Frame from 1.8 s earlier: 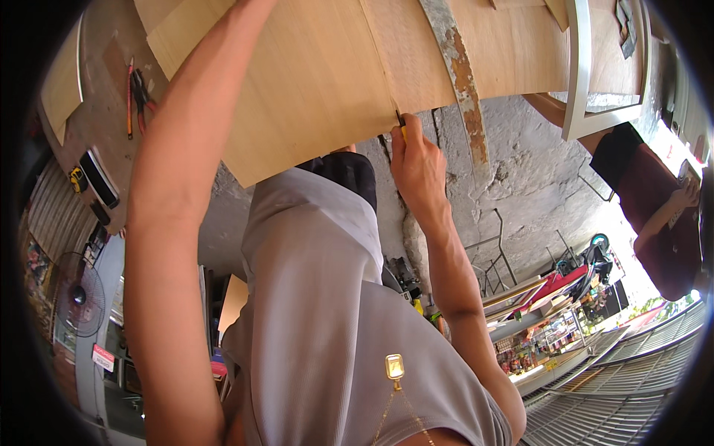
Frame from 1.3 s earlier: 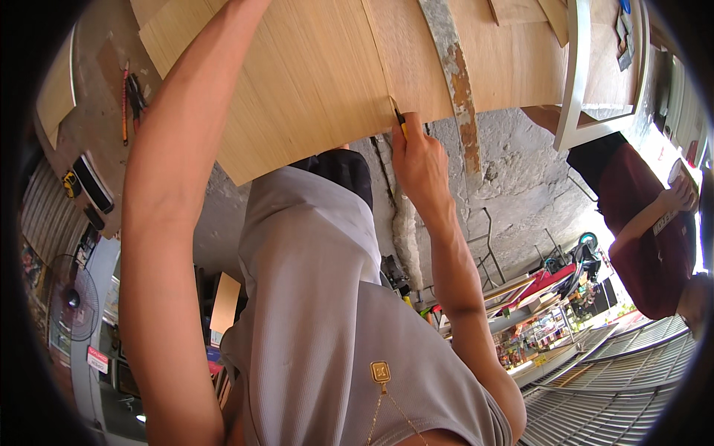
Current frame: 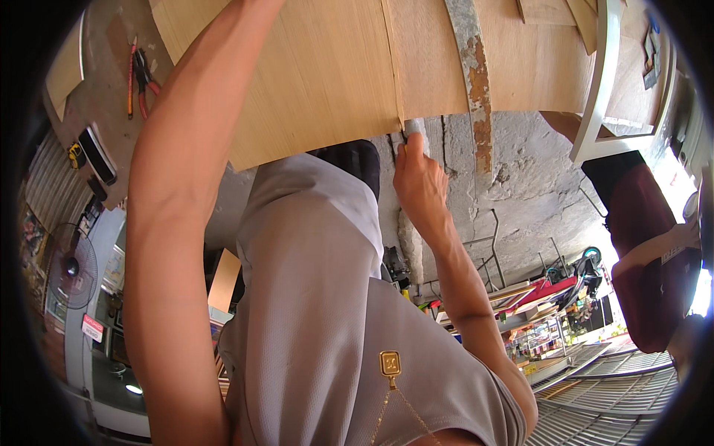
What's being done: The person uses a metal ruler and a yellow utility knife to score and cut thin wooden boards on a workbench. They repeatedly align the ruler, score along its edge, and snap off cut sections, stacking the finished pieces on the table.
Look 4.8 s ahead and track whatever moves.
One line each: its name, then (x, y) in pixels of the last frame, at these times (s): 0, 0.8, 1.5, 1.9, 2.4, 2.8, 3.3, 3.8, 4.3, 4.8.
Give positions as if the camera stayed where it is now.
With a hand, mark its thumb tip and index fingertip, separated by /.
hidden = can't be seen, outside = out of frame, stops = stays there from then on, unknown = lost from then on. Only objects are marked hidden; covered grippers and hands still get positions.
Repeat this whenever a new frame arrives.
thin rectangular wooden board: (288, 58) (288, 58) (275, 53) (282, 62) (281, 70) (290, 86) (286, 63) (267, 4) (282, 37) (282, 37)
yellow utility knife: (404, 137) (507, 60) (511, 84) (511, 84) (511, 84) (511, 84) (511, 84) (510, 59) (423, 96) (414, 99)
right hand: (399, 149)/(410, 148) (496, 64)/(518, 54) (390, 90)/(384, 108) (422, 106)/(398, 114) (436, 132)/(413, 139) (442, 139)/(420, 141) (447, 111)/(425, 111) (491, 53)/(509, 46) (413, 100)/(422, 83) (408, 104)/(415, 92)

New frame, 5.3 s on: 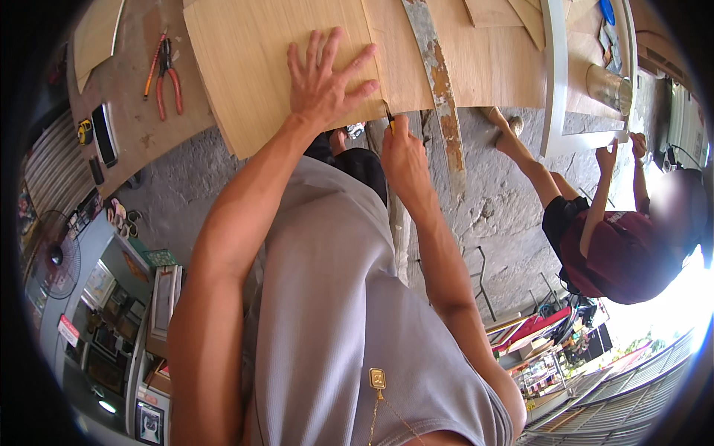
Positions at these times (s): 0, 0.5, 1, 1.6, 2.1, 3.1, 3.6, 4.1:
yellow utility knife: (392, 124) (388, 127) (405, 159) (394, 125) (393, 122) (440, 115) (468, 78) (468, 78)
left hand: (374, 83)/(374, 49) (373, 86)/(373, 50) (375, 82)/(369, 40) (376, 90)/(372, 46) (377, 91)/(373, 46) (371, 111)/(372, 59) (369, 107)/(367, 62) (369, 111)/(361, 66)
right hand: (388, 135)/(396, 126) (384, 137)/(393, 133) (396, 162)/(405, 150) (389, 127)/(394, 117) (386, 126)/(392, 119) (430, 121)/(448, 100) (378, 121)/(368, 126) (386, 125)/(370, 129)

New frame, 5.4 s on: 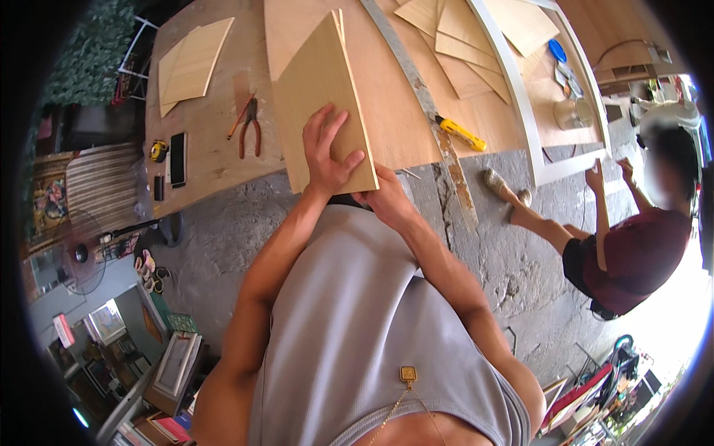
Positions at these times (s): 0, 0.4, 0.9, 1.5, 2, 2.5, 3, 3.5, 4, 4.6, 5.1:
thin rectangular wooden board: (320, 109) (300, 100) (281, 105) (312, 162) (317, 195) (281, 150) (267, 117) (328, 141) (332, 147) (334, 147) (332, 155)
yellow utility knife: (461, 134) (461, 134) (461, 134) (461, 134) (461, 134) (461, 134) (461, 134) (461, 134) (461, 134) (417, 196) (411, 201)
narrow wooden strip: (357, 100) (322, 90) (399, 143) (489, 220) (485, 309) hidden hidden hidden hidden hidden hidden
left hand: (367, 153)/(343, 113) (336, 160)/(321, 114) (273, 179)/(273, 138) (241, 216)/(261, 181) (223, 198)/(236, 190) (198, 115)/(202, 112) (166, 107)/(168, 98) (311, 206)/(312, 202) (346, 136)/(348, 111) (349, 135)/(352, 109) (350, 147)/(358, 123)
right hand: (361, 161)/(349, 173) (333, 161)/(323, 177) (412, 157)/(402, 175) (549, 314)/(537, 330) (567, 367)/(562, 393) (516, 390)/(506, 393) (380, 230)/(380, 231) (381, 265)/(382, 264) (456, 135)/(473, 122) (420, 193)/(411, 198) (409, 199)/(406, 212)

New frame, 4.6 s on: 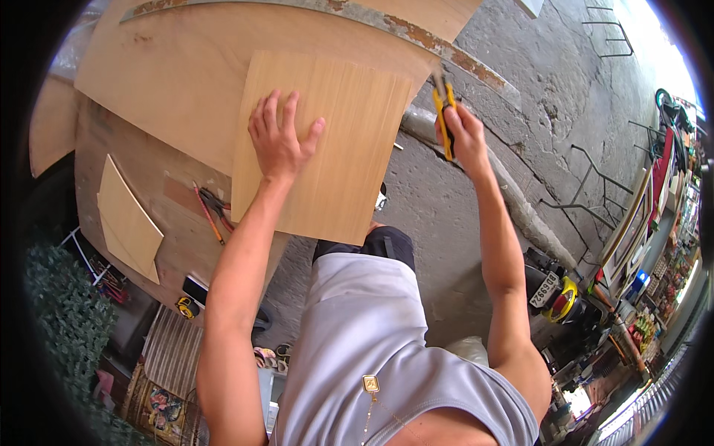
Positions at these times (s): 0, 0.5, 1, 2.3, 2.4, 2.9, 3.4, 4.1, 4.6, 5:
yellow utility knife: (445, 114) (436, 120) (434, 133) (384, 245) (380, 255) (436, 208) (404, 122) (369, 108) stops
left hand: (319, 120)/(294, 94) (332, 129)/(315, 99) (333, 128)/(315, 99) (330, 129)/(310, 99) (332, 130)/(314, 100) (333, 129)/(313, 101) (336, 129)/(317, 100) stops
right hand: (445, 109)/(438, 119) (434, 121)/(439, 133) (427, 132)/(440, 146) (375, 251)/(396, 251) (372, 264)/(392, 260) (430, 220)/(435, 202) (400, 141)/(410, 110) (369, 126)/(377, 95) (367, 123)/(378, 101) (366, 124)/(378, 103)

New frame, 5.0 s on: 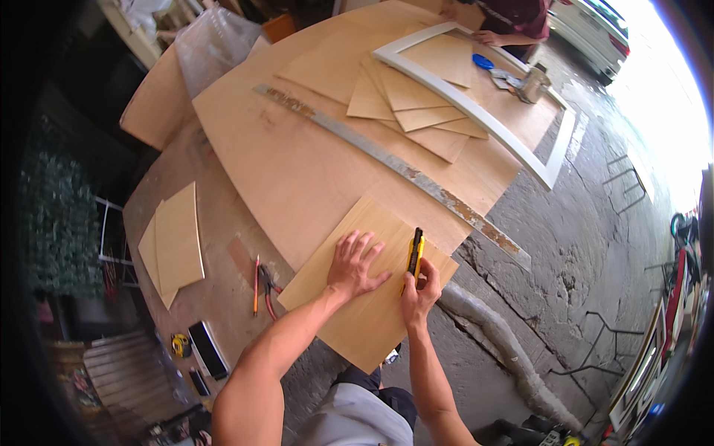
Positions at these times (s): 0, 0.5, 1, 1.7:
yellow utility knife: (415, 258) (415, 245) (409, 225) (409, 223)
left hand: (387, 273)/(380, 244) (397, 265)/(387, 239) (383, 383)/(382, 344) (222, 338)/(186, 328)
right hand: (409, 273)/(423, 259) (411, 260)/(424, 246) (400, 236)/(422, 223) (400, 235)/(422, 222)

